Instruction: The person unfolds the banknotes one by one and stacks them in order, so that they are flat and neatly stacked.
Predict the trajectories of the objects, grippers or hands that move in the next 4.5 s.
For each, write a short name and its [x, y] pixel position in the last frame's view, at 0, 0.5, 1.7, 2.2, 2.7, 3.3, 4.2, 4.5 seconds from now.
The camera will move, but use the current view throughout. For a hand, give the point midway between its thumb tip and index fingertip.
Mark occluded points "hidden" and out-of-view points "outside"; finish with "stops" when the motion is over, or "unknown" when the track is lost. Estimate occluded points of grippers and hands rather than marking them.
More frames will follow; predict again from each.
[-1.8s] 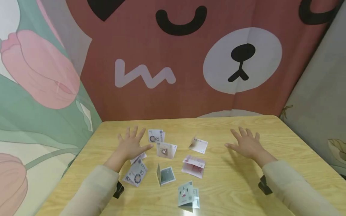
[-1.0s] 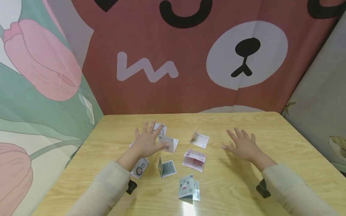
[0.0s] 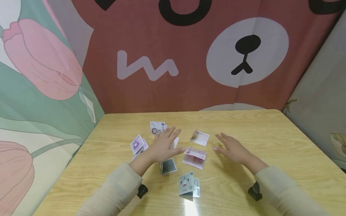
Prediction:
pink 100 banknote: [195, 158] [195, 158] [195, 158] [195, 158] [194, 158] [196, 155] [200, 152] [200, 151]
left hand: [184, 139] [190, 142] [187, 150] [188, 152] [187, 153] [188, 150] [192, 145] [193, 144]
right hand: [217, 142] [214, 143] [209, 147] [208, 150] [206, 151] [206, 149] [208, 144] [208, 143]

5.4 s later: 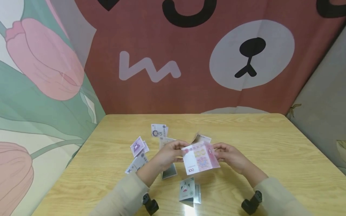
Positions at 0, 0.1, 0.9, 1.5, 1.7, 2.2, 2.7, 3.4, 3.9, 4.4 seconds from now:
pink 100 banknote: [201, 157] [202, 157] [205, 154] [205, 153] [206, 153] [211, 153] [220, 154] [234, 152] [244, 153] [248, 158]
left hand: [190, 150] [188, 151] [184, 148] [186, 150] [187, 151] [191, 150] [200, 154] [215, 153] [225, 155] [228, 161]
right hand: [214, 152] [217, 152] [225, 153] [227, 154] [228, 154] [234, 154] [243, 155] [257, 152] unknown

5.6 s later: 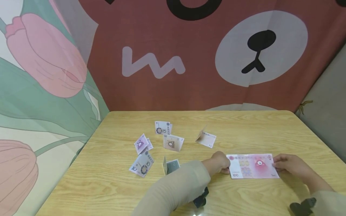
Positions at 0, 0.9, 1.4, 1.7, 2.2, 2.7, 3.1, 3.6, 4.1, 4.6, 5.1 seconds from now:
pink 100 banknote: [252, 166] [254, 169] [247, 173] stops
left hand: [229, 167] [230, 162] [226, 153] [223, 147] [215, 139] [202, 137] [195, 135] stops
right hand: [276, 164] [276, 164] [267, 154] [257, 148] [237, 140] [228, 140] [221, 139] [215, 137] [209, 131] [207, 130] [208, 134]

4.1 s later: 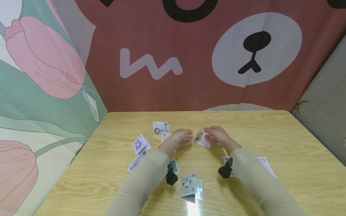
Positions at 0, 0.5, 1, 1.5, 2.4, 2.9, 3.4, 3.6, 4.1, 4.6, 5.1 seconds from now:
brown 20 banknote: [202, 139] [202, 138] [199, 135] [201, 134] [204, 125] [207, 124] [209, 128] [212, 131] [217, 137] [222, 142] [232, 147]
left hand: [194, 133] [194, 132] [193, 132] [193, 131] [196, 126] [193, 126] [194, 128] [196, 130] [201, 135] [206, 140] [216, 145]
right hand: [207, 131] [204, 130] [206, 133] [210, 133] [214, 126] [224, 126] [229, 129] [232, 131] [240, 136] [246, 141] [256, 148]

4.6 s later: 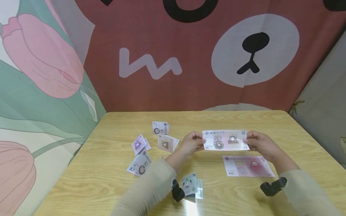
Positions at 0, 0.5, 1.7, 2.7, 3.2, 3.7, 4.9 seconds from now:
brown 20 banknote: [225, 140] [235, 145] [244, 156] [246, 161] [247, 162] [247, 163] [255, 165]
left hand: [206, 140] [216, 144] [228, 157] [230, 163] [228, 163] [227, 161] [228, 150]
right hand: [246, 141] [255, 147] [267, 159] [272, 165] [271, 165] [271, 165] [254, 151]

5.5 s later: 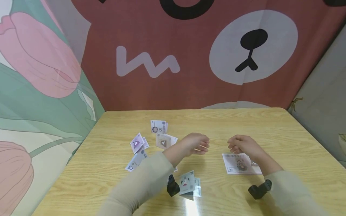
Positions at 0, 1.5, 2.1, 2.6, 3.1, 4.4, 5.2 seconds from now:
brown 20 banknote: [166, 141] [166, 141] [166, 141] [166, 141] [165, 142] [168, 133] [172, 131]
left hand: [211, 141] [167, 143] [160, 139] [155, 142] [154, 142] [157, 140] [160, 137]
right hand: [231, 141] [196, 136] [185, 135] [176, 135] [170, 137] [180, 130] [190, 129]

